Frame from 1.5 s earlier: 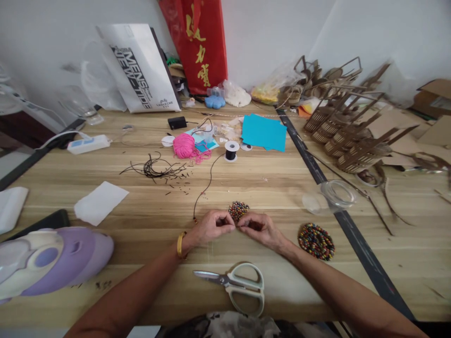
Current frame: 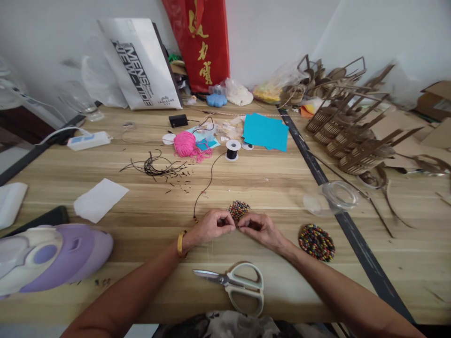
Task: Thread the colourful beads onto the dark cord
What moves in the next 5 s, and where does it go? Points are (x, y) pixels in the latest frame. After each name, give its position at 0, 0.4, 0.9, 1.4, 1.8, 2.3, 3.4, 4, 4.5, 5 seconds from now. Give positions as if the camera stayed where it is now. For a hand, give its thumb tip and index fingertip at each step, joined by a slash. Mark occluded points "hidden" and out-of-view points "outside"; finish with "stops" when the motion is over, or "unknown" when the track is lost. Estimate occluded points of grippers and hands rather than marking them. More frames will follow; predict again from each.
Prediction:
left hand: (235, 229)/(234, 231) (235, 229)/(235, 230) (234, 228)/(234, 229) (234, 228)/(234, 230) (235, 228)/(235, 230) (236, 229)/(236, 231) (236, 233)/(232, 230) (236, 220)/(235, 228) (237, 233)/(240, 226) (219, 225)/(226, 230)

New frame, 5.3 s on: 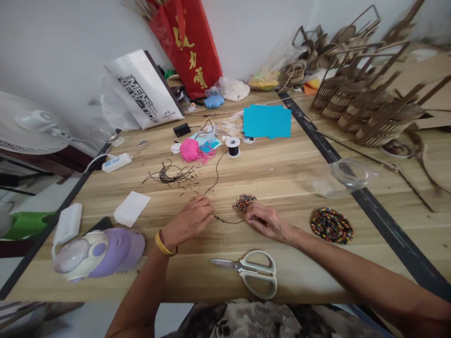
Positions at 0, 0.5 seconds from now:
left hand: (215, 216)/(216, 218) (244, 222)/(247, 219)

